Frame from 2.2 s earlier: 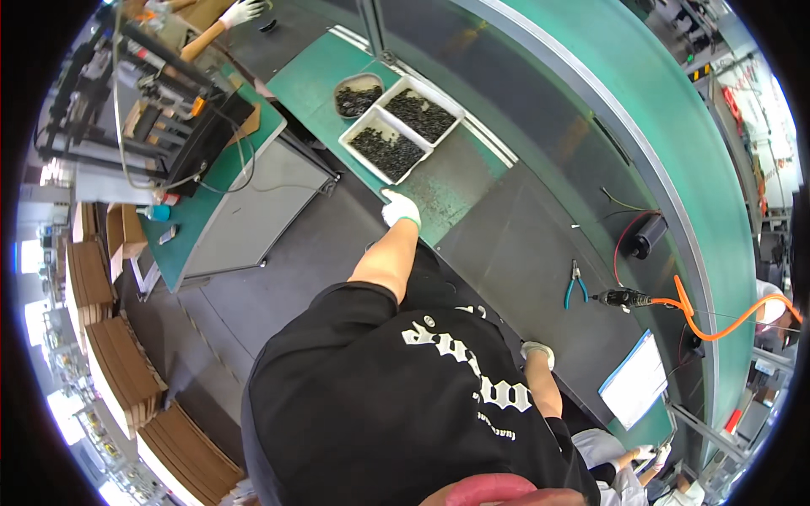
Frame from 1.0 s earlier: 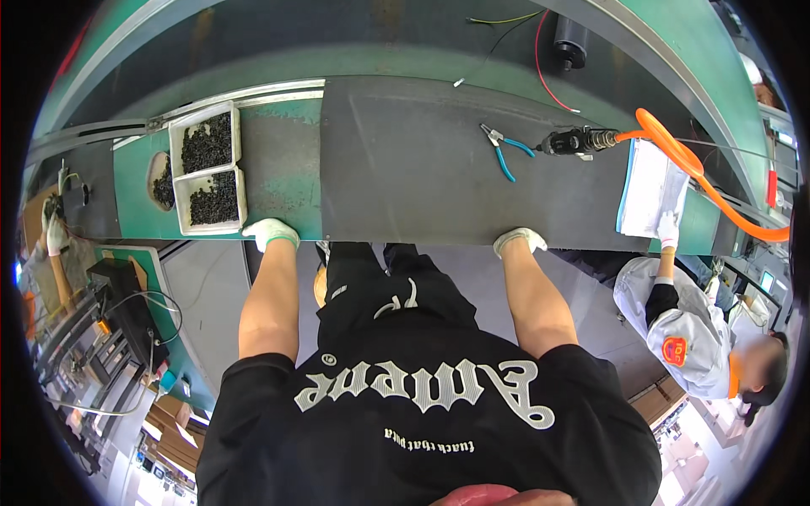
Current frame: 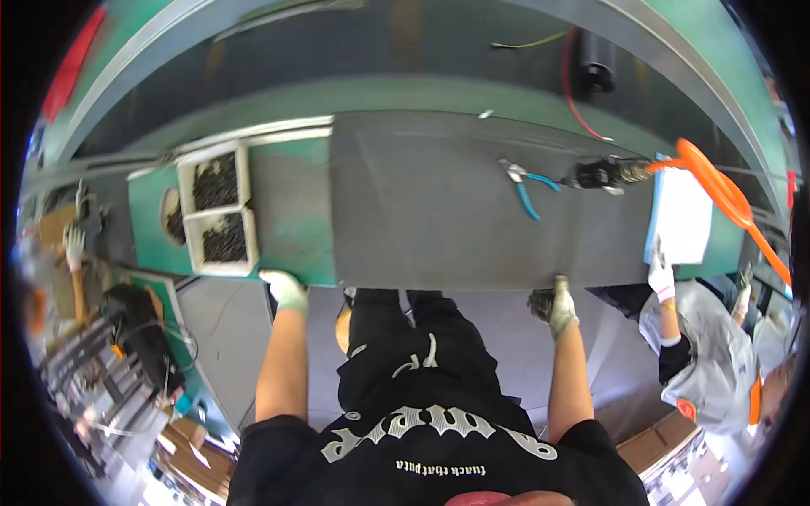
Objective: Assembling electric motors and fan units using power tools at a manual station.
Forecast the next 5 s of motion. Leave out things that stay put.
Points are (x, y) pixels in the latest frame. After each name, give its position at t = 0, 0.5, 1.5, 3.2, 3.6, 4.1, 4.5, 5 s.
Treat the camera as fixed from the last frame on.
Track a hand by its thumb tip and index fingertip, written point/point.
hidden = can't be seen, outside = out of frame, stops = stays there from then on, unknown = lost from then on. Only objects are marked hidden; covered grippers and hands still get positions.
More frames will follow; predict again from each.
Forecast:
dark cylindrical motor with wires: (595, 61) (603, 65) (601, 95) (637, 85) stops
left hand: (264, 272)/(286, 265) (424, 135)/(396, 105) (427, 137)/(411, 107) (443, 128)/(430, 103) (408, 191)/(384, 163) (337, 225)/(303, 214) (333, 233)/(297, 216) (331, 245)/(299, 209)
right hand: (564, 271)/(544, 279) (615, 101)/(604, 98) (603, 132)/(599, 134) (575, 209)/(595, 196) (559, 217)/(585, 204) (514, 242)/(554, 203) unknown

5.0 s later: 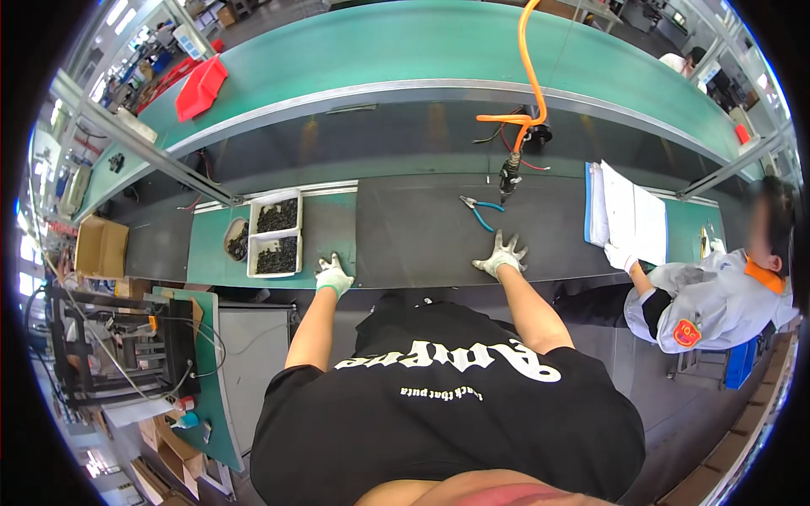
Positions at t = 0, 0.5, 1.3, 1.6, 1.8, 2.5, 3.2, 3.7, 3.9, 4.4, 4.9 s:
left hand: (351, 279)/(329, 253) (355, 284)/(335, 253) (353, 282)/(336, 238) (360, 282)/(338, 238) (359, 284)/(337, 239) stops

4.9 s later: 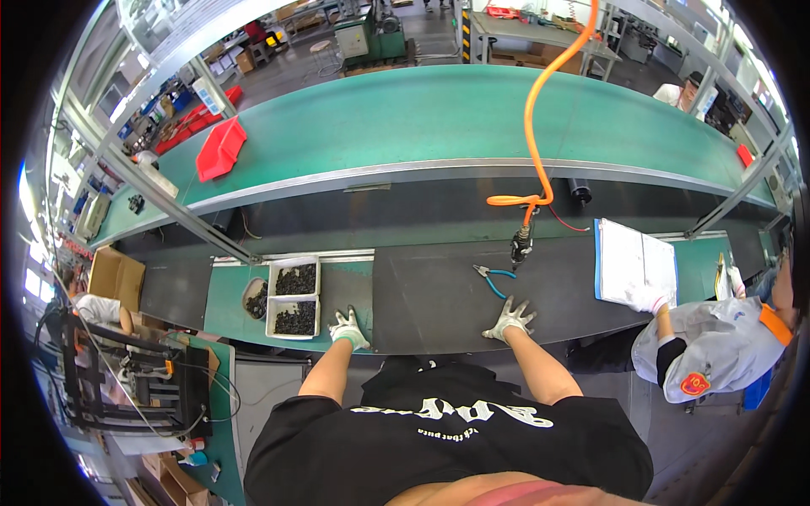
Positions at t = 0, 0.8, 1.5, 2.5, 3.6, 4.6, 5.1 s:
left hand: (370, 348)/(348, 305) (376, 342)/(355, 305) (367, 312)/(349, 295) (369, 295)/(367, 287) (398, 265)/(390, 247) (398, 265)/(390, 248) unknown
right hand: (482, 335)/(513, 297) (517, 312)/(535, 301) (515, 312)/(531, 304) (454, 277)/(457, 265) (397, 243)/(392, 245) (396, 245)/(390, 246) (400, 241)/(396, 237)

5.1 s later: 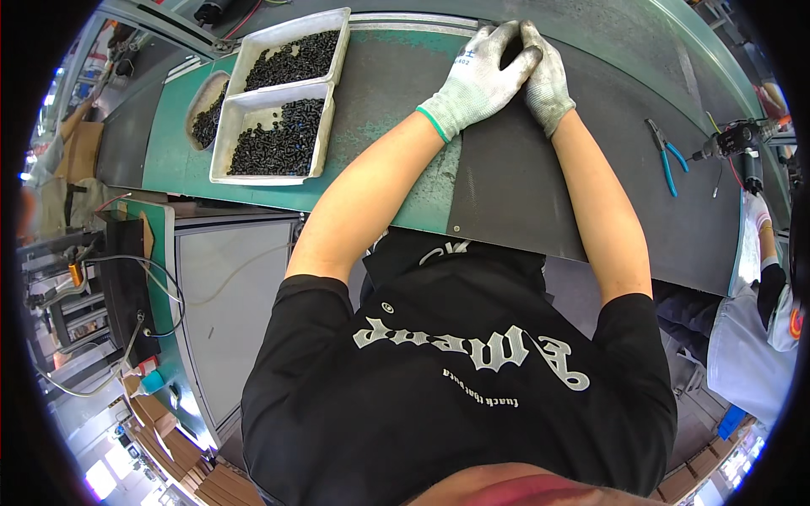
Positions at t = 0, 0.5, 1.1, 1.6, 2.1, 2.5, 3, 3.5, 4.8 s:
dark cylindrical motor with wires: (213, 10) (213, 10) (213, 10) (213, 10) outside outside outside outside (546, 80)
right hand: (527, 28)/(509, 26) (521, 27)/(503, 24) (517, 17)/(502, 10) outside (203, 21)/(205, 35) (206, 41)/(211, 40) outside outside (519, 153)/(523, 152)

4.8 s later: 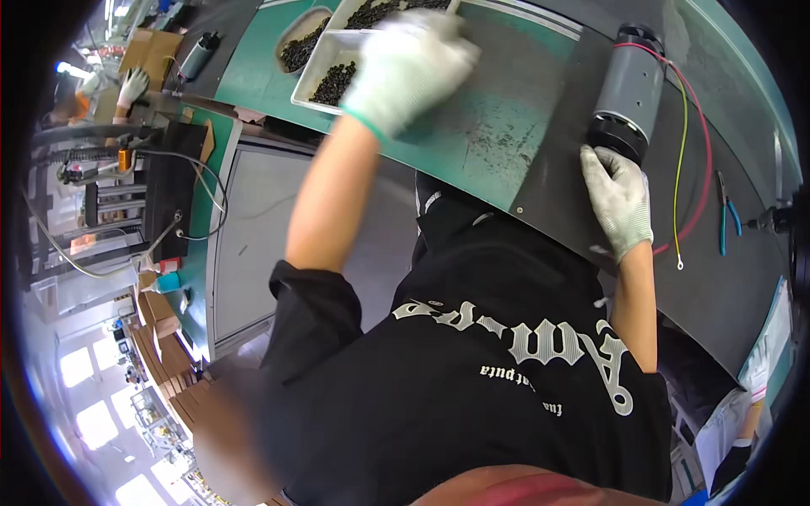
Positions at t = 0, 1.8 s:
dark cylindrical motor with wires: (628, 95) (610, 127)
left hand: (466, 54)/(454, 44) (604, 151)/(621, 157)

